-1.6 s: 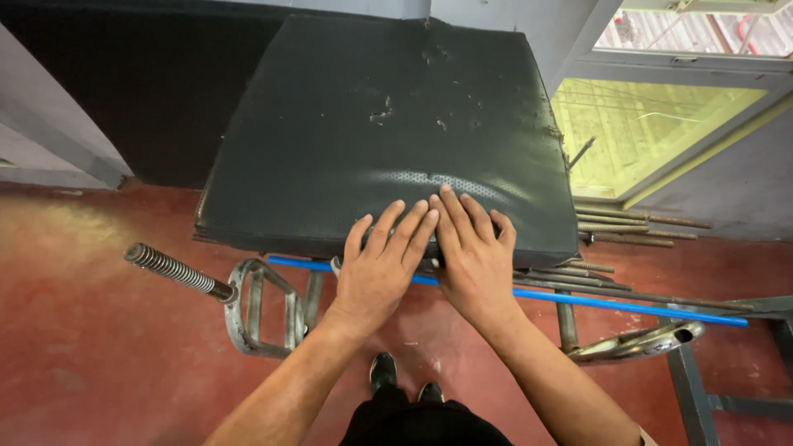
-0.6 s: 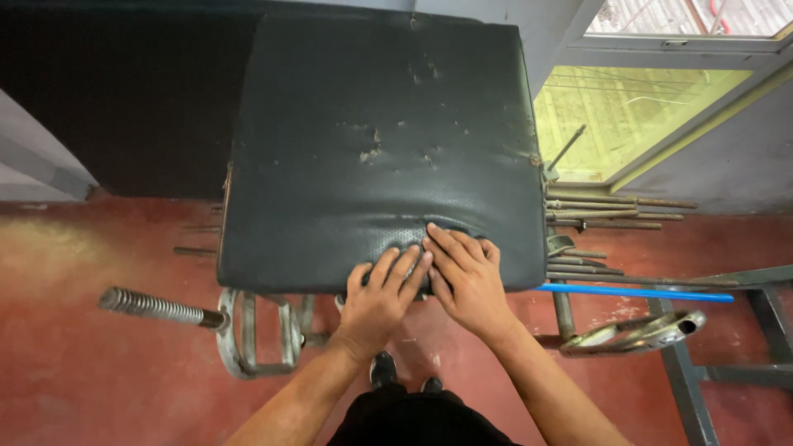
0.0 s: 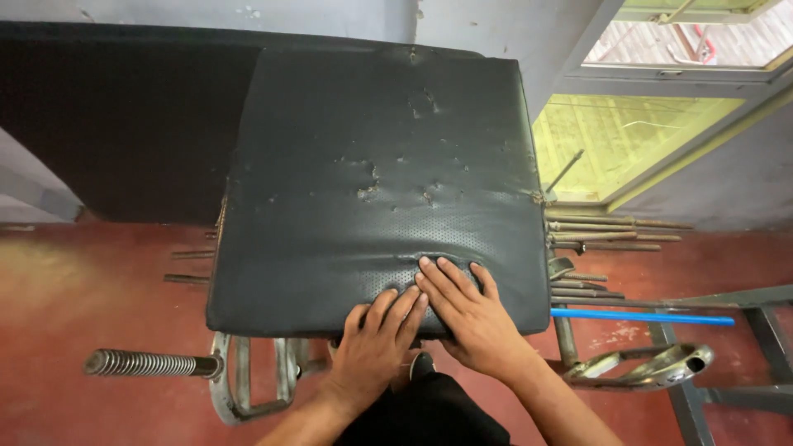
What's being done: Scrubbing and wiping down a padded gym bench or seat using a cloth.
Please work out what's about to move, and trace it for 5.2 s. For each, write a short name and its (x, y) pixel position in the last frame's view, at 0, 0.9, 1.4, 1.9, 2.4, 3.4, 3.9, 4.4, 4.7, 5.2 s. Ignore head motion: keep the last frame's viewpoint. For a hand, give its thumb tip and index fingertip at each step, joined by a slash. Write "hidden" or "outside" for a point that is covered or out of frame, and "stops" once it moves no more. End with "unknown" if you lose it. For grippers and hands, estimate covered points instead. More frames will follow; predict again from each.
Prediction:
torn black square seat pad: (382, 192) (403, 222) (399, 214) (408, 219) (406, 210) (414, 209) (413, 208) (365, 176) (320, 101) (277, 5)
round dark cloth with pale trim: hidden (378, 290) (378, 259) (390, 222) (378, 174) (398, 162) (398, 159) (378, 113) (337, 81) outside
left hand: (421, 349)/(420, 296) (382, 266)/(405, 230) (388, 237)/(405, 198) (406, 196)/(401, 161) (388, 153)/(382, 127) (415, 144)/(406, 120) (416, 137)/(407, 126) (405, 80)/(404, 61) (370, 55)/(378, 15) outside
right hand: (439, 340)/(420, 278) (433, 319)/(409, 280) (426, 241)/(425, 203) (423, 171)/(428, 140) (435, 124)/(443, 97) (442, 131)/(448, 103) (434, 127)/(449, 105) (418, 80)/(434, 68) (393, 48)/(403, 18) outside

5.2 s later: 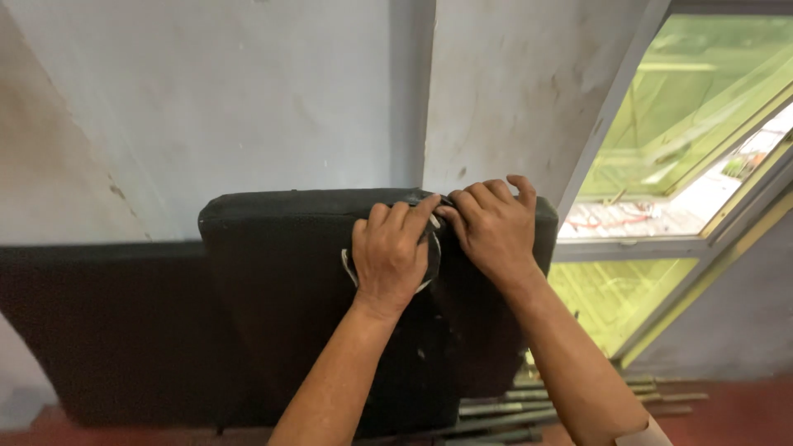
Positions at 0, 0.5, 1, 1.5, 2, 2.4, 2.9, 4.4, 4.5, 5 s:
torn black square seat pad: (372, 310) (371, 214) (367, 155) (387, 157) (385, 162) (386, 164) (382, 167) (341, 153) (342, 157) (349, 162)
round dark cloth with pale trim: (394, 256) (401, 163) (411, 93) (414, 100) (439, 101) (434, 97) (436, 131) (431, 61) (432, 69) (459, 63)
left hand: (420, 224)/(432, 196) (436, 113)/(460, 76) (457, 38)/outside (450, 55)/(473, 15) (467, 62)/(444, 10) (458, 61)/(446, 31) (442, 120)/(431, 72) (474, 66)/outside (470, 68)/outside (414, 47)/outside
right hand: (441, 208)/(455, 200) (476, 84)/(488, 92) (495, 0)/(505, 11) (490, 13)/(497, 17) (488, 60)/(502, 17) (463, 97)/(493, 33) (480, 85)/(498, 41) (475, 82)/(499, 30) (472, 69)/(494, 30) (422, 84)/(447, 21)

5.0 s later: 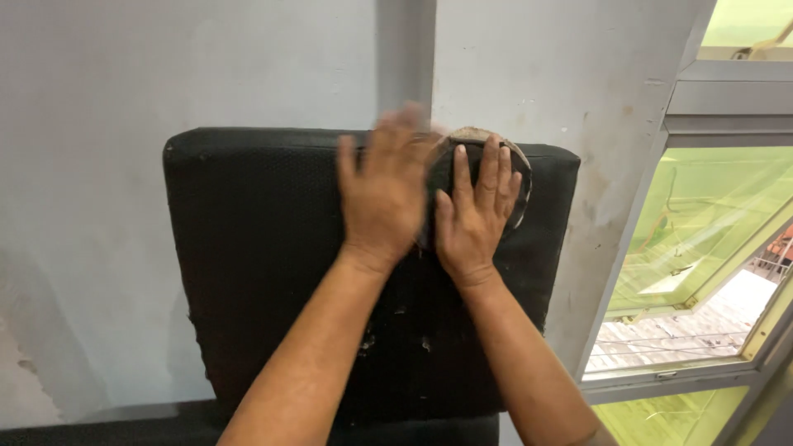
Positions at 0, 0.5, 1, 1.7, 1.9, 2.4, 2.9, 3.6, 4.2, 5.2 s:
torn black square seat pad: (369, 273) (374, 270) (361, 263) (340, 262) (338, 260) (334, 256) (339, 260) (351, 257) (342, 257) (366, 262)
round dark cloth with pale trim: (477, 183) (465, 253) (476, 260) (504, 224) (507, 163) (523, 169) (509, 192) (465, 267) (508, 240) (441, 193)
left hand: (435, 169)/(441, 128) (437, 163)/(415, 123) (433, 161)/(426, 124) (479, 211)/(454, 150) (475, 202)/(444, 148) (475, 197)/(442, 150) (465, 186)/(446, 147) (473, 193)/(440, 140) (474, 190)/(444, 142) (436, 173)/(428, 127)
right hand: (444, 201)/(465, 149) (438, 258)/(451, 219) (454, 262)/(475, 225) (472, 231)/(488, 193) (474, 167)/(500, 127) (488, 186)/(524, 148) (468, 210)/(496, 166) (428, 282)/(443, 240) (481, 250)/(520, 215) (476, 175)/(477, 134)

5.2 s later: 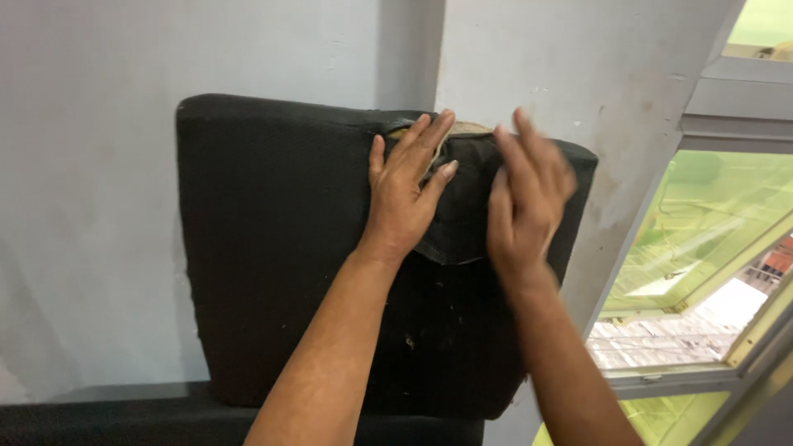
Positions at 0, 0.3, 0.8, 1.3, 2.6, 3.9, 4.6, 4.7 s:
torn black square seat pad: (374, 260) (364, 261) (381, 251) (379, 263) (428, 261) (442, 271) (451, 271) (450, 272)
round dark cloth with pale trim: (458, 192) (448, 207) (428, 183) (379, 175) (396, 215) (356, 221) (354, 276) (326, 246)
left hand: (454, 170)/(451, 119) (476, 187)/(491, 149) (505, 223)/(478, 149) (451, 195)/(424, 133) (448, 226)/(453, 178) (409, 224)/(394, 178) (396, 277)/(391, 236) (374, 258)/(367, 216)
right hand: (500, 175)/(506, 131) (491, 154)/(504, 119) (512, 161)/(515, 128) (492, 153)/(512, 156) (472, 189)/(486, 149) (448, 203)/(457, 163) (431, 232)/(439, 193) (430, 232)/(435, 195)

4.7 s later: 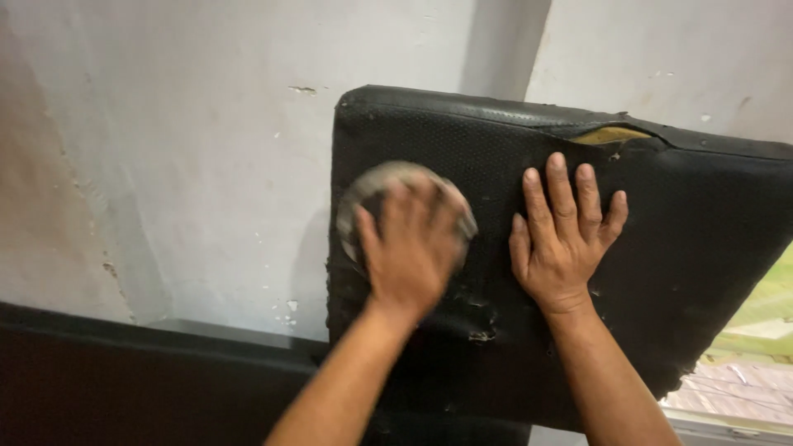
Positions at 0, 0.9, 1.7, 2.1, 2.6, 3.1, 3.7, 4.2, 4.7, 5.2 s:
torn black square seat pad: (539, 260) (530, 252) (490, 234) (484, 229) (509, 241) (511, 243) (509, 253) (502, 261) (500, 259) (496, 255)
round dark cloth with pale trim: (405, 221) (442, 289) (520, 308) (517, 245) (555, 276) (570, 351) (594, 332) (622, 363) (636, 369) (642, 366)
left hand: (454, 237)/(452, 192) (490, 309)/(486, 271) (555, 329)/(580, 297) (565, 270)/(591, 233) (540, 277)/(547, 229) (589, 248)/(548, 256) (580, 322)/(604, 277) (584, 336)/(602, 277) (571, 326)/(598, 286) (561, 320)/(612, 309)
right hand: (520, 214)/(531, 173) (526, 220)/(530, 183) (602, 248)/(615, 216) (611, 255)/(616, 219) (504, 308)/(545, 265) (532, 370)/(543, 339) (527, 348)/(554, 322) (558, 364)/(589, 340) (586, 369)/(632, 351) (600, 363)/(656, 353)

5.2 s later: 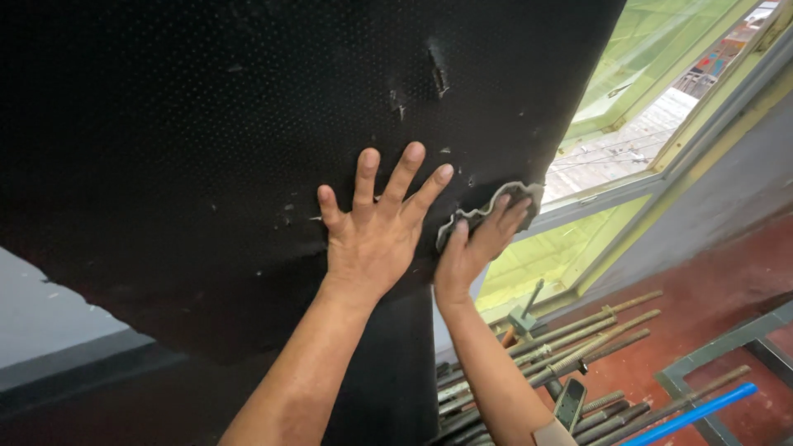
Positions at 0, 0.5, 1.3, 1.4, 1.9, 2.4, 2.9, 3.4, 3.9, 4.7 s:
torn black square seat pad: (304, 142) (302, 141) (329, 139) (325, 141) (315, 150) (322, 150) (341, 146) (344, 154) (348, 148) (348, 138)
round dark cloth with pale trim: (491, 217) (457, 224) (305, 267) (293, 274) (267, 329) (276, 299) (219, 297) (128, 238) (200, 289) (197, 155)
left hand: (402, 198)/(441, 172) (427, 210)/(442, 166) (361, 316)/(329, 267) (357, 301)/(316, 255) (305, 334)/(292, 299) (314, 304)/(295, 270) (271, 294)/(219, 275) (199, 245)/(135, 216) (259, 279)/(209, 257) (277, 181)/(247, 125)
right hand: (456, 226)/(501, 200) (415, 230)/(459, 210) (333, 281)/(310, 264) (338, 277)/(313, 266) (338, 228)/(322, 205) (315, 253)/(309, 221) (307, 290)/(287, 274) (295, 300)/(284, 280) (298, 298)/(289, 279) (315, 293)/(301, 273)

